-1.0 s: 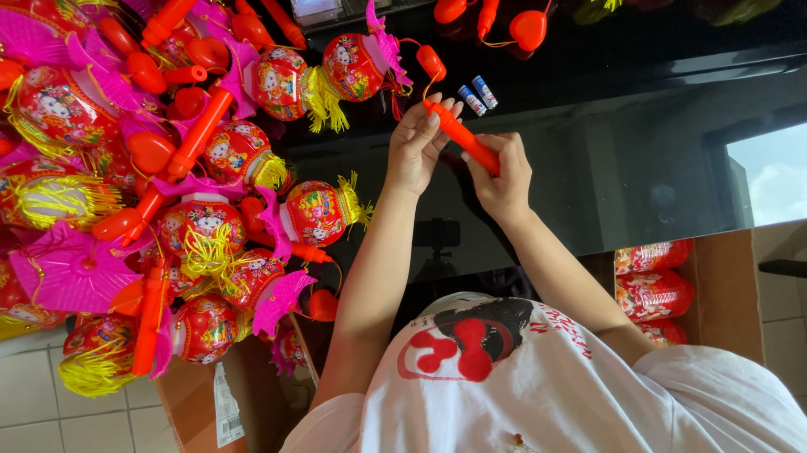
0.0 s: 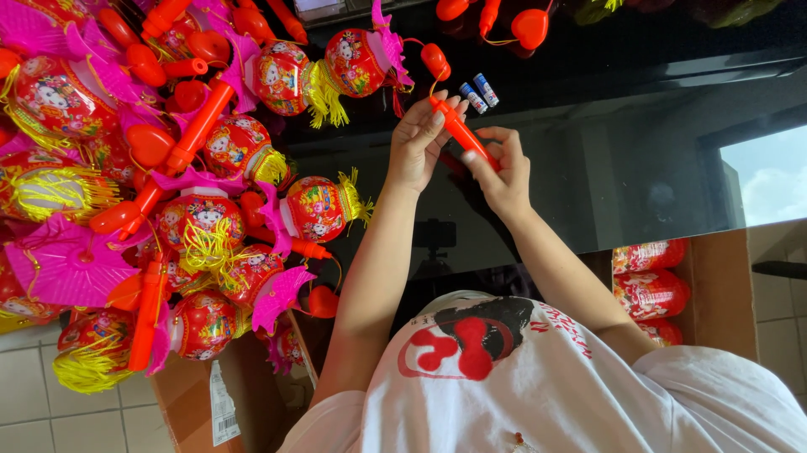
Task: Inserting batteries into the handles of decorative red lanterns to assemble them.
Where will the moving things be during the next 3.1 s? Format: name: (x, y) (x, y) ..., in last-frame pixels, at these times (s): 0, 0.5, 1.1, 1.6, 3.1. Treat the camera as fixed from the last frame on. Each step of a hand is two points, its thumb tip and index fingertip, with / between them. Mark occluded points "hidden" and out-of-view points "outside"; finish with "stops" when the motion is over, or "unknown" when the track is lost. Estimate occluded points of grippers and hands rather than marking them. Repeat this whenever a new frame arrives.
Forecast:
red lantern with pink roof and red handle: (361, 63) (370, 77) (465, 144) (421, 114) (474, 202)
left hand: (442, 115)/(444, 93) (413, 137)/(409, 120) (485, 206)/(433, 124) (438, 146)/(404, 100) (432, 185)/(421, 126)
right hand: (468, 156)/(480, 135) (498, 107)/(501, 90) (624, 75)/(596, 6) (529, 119)/(502, 99) (532, 202)/(483, 193)

